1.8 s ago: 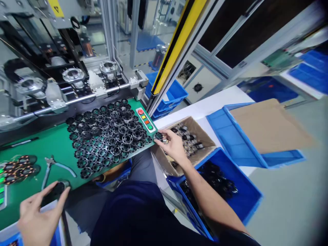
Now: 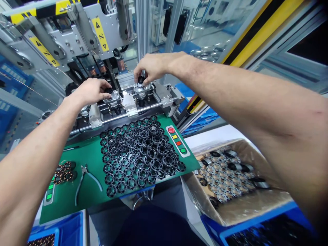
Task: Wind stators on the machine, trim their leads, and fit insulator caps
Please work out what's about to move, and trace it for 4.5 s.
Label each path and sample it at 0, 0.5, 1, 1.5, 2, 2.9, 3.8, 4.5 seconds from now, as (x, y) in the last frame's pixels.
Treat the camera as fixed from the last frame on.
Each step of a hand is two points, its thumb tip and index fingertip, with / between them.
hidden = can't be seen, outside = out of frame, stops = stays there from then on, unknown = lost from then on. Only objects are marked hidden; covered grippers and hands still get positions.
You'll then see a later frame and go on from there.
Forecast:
steel stator with black caps: (108, 91) (112, 95) (114, 97) (110, 100) stops
steel stator with black caps: (141, 79) (140, 79) (139, 91) stops
steel stator with black caps: hidden hidden hidden (109, 155) (94, 196) hidden (78, 201) (85, 202)
steel stator with black caps: hidden hidden hidden (123, 153) (104, 198) (207, 171) (208, 169) (195, 168)
left hand: (111, 97)/(110, 89) (113, 102)/(111, 88) (118, 106)/(114, 91) (116, 157)/(114, 152) (100, 204)/(91, 177) unknown
right hand: (136, 85)/(141, 83) (142, 88)/(136, 83) (147, 102)/(136, 84) (124, 156)/(125, 152) (104, 205)/(113, 174) (194, 172)/(203, 160) (198, 171)/(204, 157) (189, 168)/(194, 160)

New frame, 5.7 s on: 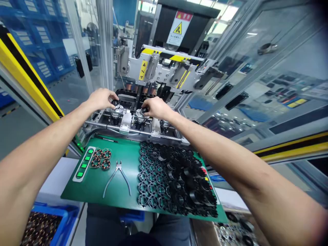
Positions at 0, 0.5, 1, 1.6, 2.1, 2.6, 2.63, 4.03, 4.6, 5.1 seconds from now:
steel stator with black caps: (115, 103) (116, 105) (118, 111) (116, 111) (116, 107) (116, 107) (116, 107) hidden hidden hidden
steel stator with black caps: (145, 110) (143, 110) (140, 114) (140, 115) (146, 113) (146, 113) (146, 113) (146, 113) hidden hidden
blue-handled cutting pliers: (118, 171) (118, 171) (118, 171) (118, 171) (118, 171) (106, 177) (106, 177) (115, 199) hidden hidden
left hand: (114, 108)/(116, 100) (116, 108)/(118, 103) (120, 118)/(118, 105) (115, 115)/(115, 105) (106, 191)/(107, 188) (86, 197)/(89, 189) (85, 198)/(88, 190) outside (242, 238)/(239, 230) outside/(257, 241)
right hand: (141, 114)/(142, 108) (144, 114)/(141, 109) (141, 123)/(139, 108) (138, 123)/(139, 113) (183, 121)/(186, 114) (217, 177)/(220, 170) (216, 183)/(218, 176) outside outside outside

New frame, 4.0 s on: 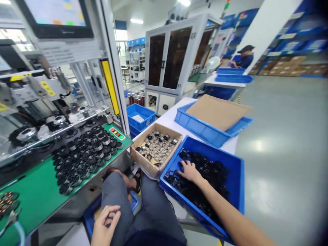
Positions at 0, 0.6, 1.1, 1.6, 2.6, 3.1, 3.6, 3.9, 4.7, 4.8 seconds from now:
pair of steel stator cores: hidden hidden (154, 142) (163, 151) (166, 150) (167, 153) (164, 150) (162, 148) (167, 156) (168, 157)
handful of black insulator caps: hidden hidden (177, 165) (178, 161) (179, 149) (179, 151) (179, 151) (183, 152) (181, 151) (184, 149)
left hand: (121, 210)/(120, 209) (155, 147)/(153, 145) (157, 143)/(155, 141) (167, 139)/(166, 146) (169, 141)/(169, 147) (168, 143)/(170, 144) unknown
right hand: (177, 167)/(180, 162) (173, 172)/(174, 167) (172, 164)/(173, 163) unknown

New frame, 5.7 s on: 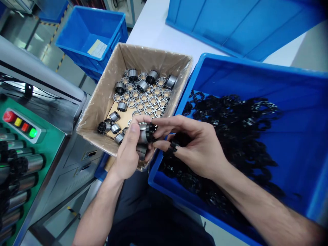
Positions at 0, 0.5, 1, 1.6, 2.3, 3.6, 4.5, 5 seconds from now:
pair of steel stator cores: (143, 139) (145, 140) (148, 140) (141, 149) hidden hidden hidden hidden
handful of black insulator caps: (175, 143) (175, 144) (177, 147) (173, 138) (167, 137) (191, 136) (162, 128) (159, 134)
pair of steel stator cores: hidden hidden hidden (115, 115) (139, 132) (146, 146) (147, 131) (151, 134)
left hand: (137, 122)/(149, 124) (141, 126)/(152, 126) (146, 130)/(156, 129) (116, 119)/(118, 113) (134, 101)/(153, 126) (175, 142)/(164, 141) (139, 118)/(154, 125) (149, 124)/(157, 124)
right hand: (147, 146)/(148, 125) (147, 146)/(149, 131) (147, 150)/(149, 136) (168, 139)/(163, 131) (161, 135)/(160, 127) (173, 118)/(172, 116) (156, 145)/(158, 119) (149, 147)/(157, 132)

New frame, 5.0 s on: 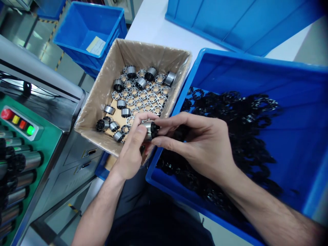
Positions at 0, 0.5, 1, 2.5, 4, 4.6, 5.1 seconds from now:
pair of steel stator cores: (148, 131) (109, 115) hidden hidden hidden hidden hidden
pair of steel stator cores: hidden hidden (131, 115) (145, 131) (143, 130) (145, 133) (150, 136)
handful of black insulator caps: hidden hidden (169, 136) (225, 125) (195, 141) (190, 143) (193, 152)
left hand: (145, 120)/(154, 121) (120, 115)/(116, 112) (130, 117)/(133, 114) (172, 129)/(154, 127) (145, 116)/(150, 110) (137, 116)/(150, 118) (145, 123)/(155, 117)
right hand: (145, 143)/(153, 128) (190, 107)/(180, 106) (163, 142)/(167, 135) (181, 117)/(172, 106) (160, 134)/(195, 136) (151, 151)/(163, 125) (152, 151)/(153, 126)

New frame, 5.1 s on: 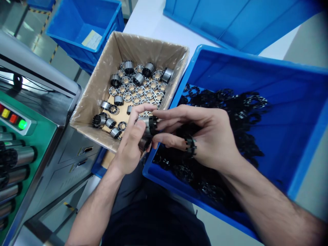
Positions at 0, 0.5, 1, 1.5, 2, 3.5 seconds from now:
pair of steel stator cores: (147, 130) (145, 128) (115, 119) hidden hidden hidden
handful of black insulator caps: (189, 143) (182, 140) (178, 131) (166, 134) (156, 124) hidden
pair of steel stator cores: hidden hidden hidden (139, 119) (149, 124) (146, 116)
left hand: (142, 116)/(152, 111) (151, 124)/(156, 115) (123, 124)/(119, 107) (133, 94)/(149, 119) (146, 106)/(161, 108) (151, 102)/(154, 106)
right hand: (149, 144)/(151, 119) (149, 143)/(150, 125) (175, 133)/(169, 125) (152, 136)/(165, 126) (155, 119)/(154, 118) (164, 118)/(149, 115)

